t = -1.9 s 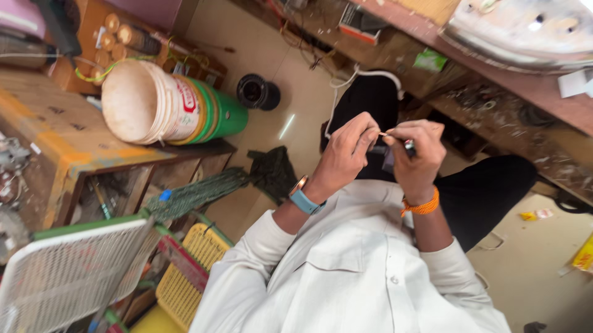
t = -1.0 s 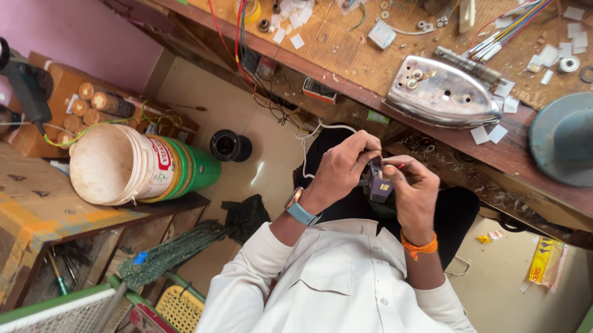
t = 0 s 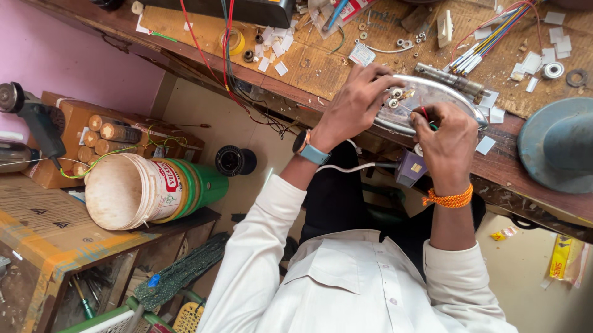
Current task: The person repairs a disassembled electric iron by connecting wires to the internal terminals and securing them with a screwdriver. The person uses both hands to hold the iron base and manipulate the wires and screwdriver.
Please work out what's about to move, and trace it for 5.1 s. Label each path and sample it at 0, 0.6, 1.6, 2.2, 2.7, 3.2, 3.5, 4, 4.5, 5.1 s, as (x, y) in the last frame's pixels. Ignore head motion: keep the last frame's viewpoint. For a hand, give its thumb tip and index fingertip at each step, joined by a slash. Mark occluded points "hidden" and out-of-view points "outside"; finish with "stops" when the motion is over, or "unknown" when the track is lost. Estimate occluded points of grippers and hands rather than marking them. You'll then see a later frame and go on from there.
metal iron soleplate: (426, 104) (424, 105) (438, 102) (435, 115) (432, 120) (434, 118) (432, 113) stops
purple iron handle with power cord: (410, 168) (412, 168) (413, 169) (418, 172) (419, 176) (410, 173) (408, 171) (408, 171) (406, 171) (398, 170)
left hand: (389, 96)/(401, 82) (399, 93)/(410, 71) (409, 116)/(371, 71) (393, 137)/(365, 92) (388, 133)/(361, 95) (392, 136)/(383, 95) (393, 130)/(390, 90) (387, 129)/(396, 109) (382, 126)/(391, 115) (386, 122)/(389, 112)
right hand: (416, 115)/(420, 110) (419, 115)/(420, 114) (439, 114)/(438, 113) (446, 122)/(444, 119) (430, 136)/(429, 137) (423, 139)/(421, 136) (419, 132)/(418, 129) (410, 127)/(416, 122) (405, 126)/(414, 123) (407, 140)/(414, 131)

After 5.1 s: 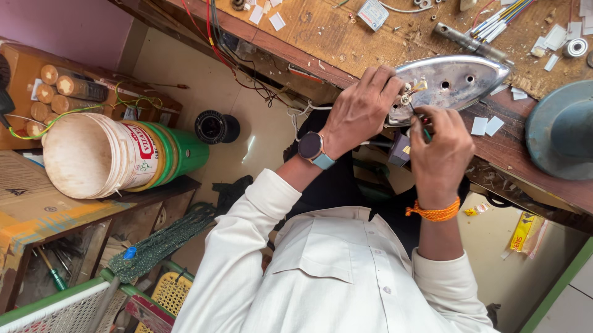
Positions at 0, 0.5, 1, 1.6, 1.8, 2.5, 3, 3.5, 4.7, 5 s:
metal iron soleplate: (441, 86) (444, 87) (441, 90) (441, 86) (441, 91) (445, 99) (446, 91) (444, 88) (440, 78) (442, 76)
purple iron handle with power cord: (400, 148) (396, 150) (391, 149) (390, 148) (391, 149) (398, 153) (397, 149) (398, 149) (389, 148) (388, 146)
left hand: (393, 94)/(398, 83) (396, 99)/(395, 87) (392, 101)/(395, 90) (388, 97)/(398, 85) (390, 98)/(398, 87) (396, 103)/(396, 91) (390, 99)/(390, 90) (399, 105)/(399, 94) (388, 94)/(387, 74) (400, 96)/(400, 81)
right hand: (414, 116)/(423, 107) (408, 111)/(418, 109) (414, 111)/(423, 111) (417, 104)/(422, 103) (410, 108)/(423, 108) (416, 129)/(427, 130) (405, 119)/(421, 110) (408, 121)/(415, 109) (407, 103)/(415, 98) (408, 99)/(415, 96)

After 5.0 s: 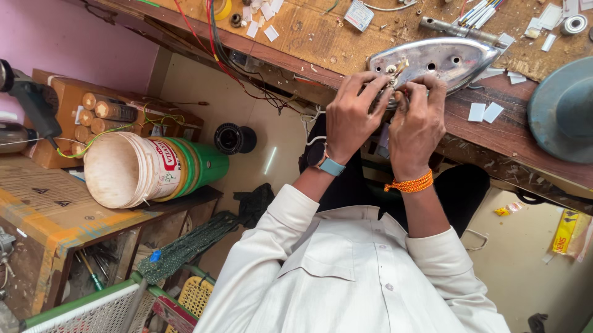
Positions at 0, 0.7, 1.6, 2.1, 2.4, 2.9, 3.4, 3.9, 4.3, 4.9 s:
metal iron soleplate: (430, 68) (427, 66) (408, 75) (407, 76) (407, 76) (403, 75) (408, 73) (415, 76) (413, 78) (414, 85)
purple iron handle with power cord: (384, 141) (380, 142) (383, 140) (382, 141) (382, 141) (379, 141) (379, 131) (358, 154) (358, 164) (395, 156)
left hand: (389, 90)/(387, 76) (386, 93)/(387, 78) (364, 117)/(361, 115) (351, 140)/(351, 135) (352, 136)/(351, 131) (381, 146)/(373, 129) (395, 120)/(386, 120) (372, 115)/(379, 116) (353, 146)/(379, 136) (390, 157)/(407, 139)
right hand: (399, 93)/(405, 89) (392, 88)/(400, 83) (392, 118)/(389, 115) (448, 129)/(442, 125) (442, 150)/(438, 153) (387, 103)/(388, 93) (398, 96)/(398, 93) (402, 104)/(404, 101) (400, 109)/(401, 103) (402, 132)/(420, 126)

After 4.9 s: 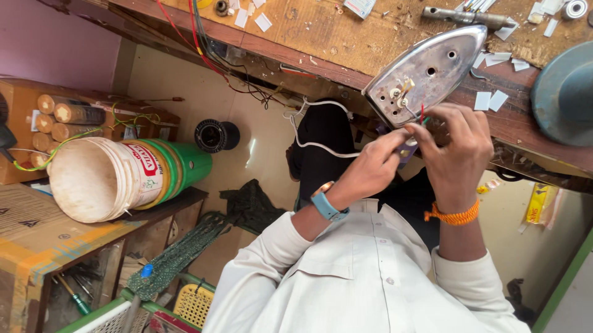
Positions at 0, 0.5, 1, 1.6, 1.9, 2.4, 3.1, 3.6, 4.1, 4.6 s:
metal iron soleplate: (424, 76) (431, 74) (437, 69) (440, 66) (440, 64) (442, 63) (441, 69) (449, 72) (458, 78) (450, 57)
purple iron handle with power cord: (406, 150) (391, 143) (389, 140) (410, 147) (413, 159) (414, 154) (411, 150) (407, 151) (416, 152) (450, 147)
left hand: (397, 150)/(413, 131) (384, 109)/(394, 95) (396, 85)/(405, 67) (396, 85)/(405, 65) (401, 94)/(408, 79) (399, 91)/(403, 80) (399, 98)/(398, 89) (402, 112)/(403, 105) (390, 108)/(401, 96) (404, 106)/(414, 96)
right hand: (412, 125)/(432, 119) (402, 118)/(422, 111) (404, 124)/(419, 121) (421, 109)/(428, 104) (415, 98)/(421, 91) (405, 97)/(412, 97) (416, 107)/(421, 107) (410, 120)/(414, 123) (395, 123)/(402, 119) (435, 103)/(435, 101)

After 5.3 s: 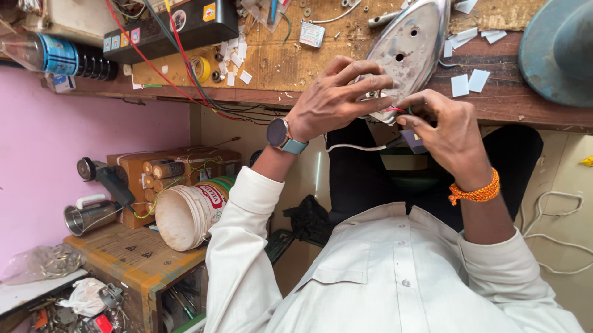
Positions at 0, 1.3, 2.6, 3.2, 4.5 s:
purple iron handle with power cord: (414, 141) (381, 153) (425, 227) (436, 228) (432, 193)
left hand: (370, 106)/(393, 100) (343, 93)/(333, 93) (369, 177)/(361, 152) (313, 205)/(321, 164) (316, 296)/(311, 235)
right hand: (398, 117)/(401, 102) (370, 127)/(375, 113) (523, 301)/(565, 306) outside (462, 194)/(474, 196)

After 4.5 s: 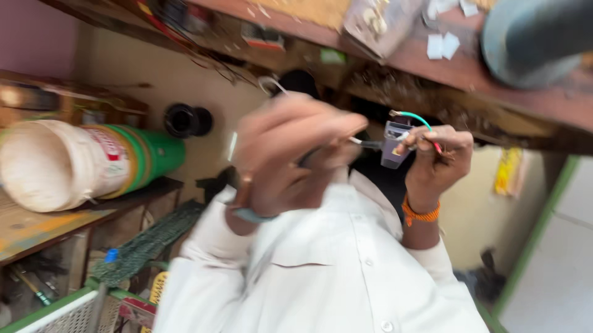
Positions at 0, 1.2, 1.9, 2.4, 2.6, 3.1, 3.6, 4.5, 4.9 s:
metal iron soleplate: (382, 22) (382, 22) (382, 22) (382, 22) (382, 22) (382, 22) (382, 22) outside outside
purple iron handle with power cord: (396, 145) (386, 132) (380, 125) (382, 129) (381, 130) (381, 123) (379, 131) (398, 101) (398, 95)
left hand: (365, 187)/(358, 119) (388, 111)/(380, 103) (380, 93)/(358, 106) (380, 104)/(370, 107) (378, 106)/(371, 105) (383, 99)/(364, 104) (382, 110)/(379, 105) (366, 37)/outside (374, 24)/(377, 1)
right hand: (424, 146)/(432, 149) (395, 114)/(406, 113) (380, 106)/(391, 110) (388, 109)/(394, 110) (387, 115)/(389, 114) (384, 114)/(393, 114) (393, 114)/(395, 115) (427, 53)/(431, 55) (418, 31)/(426, 27)

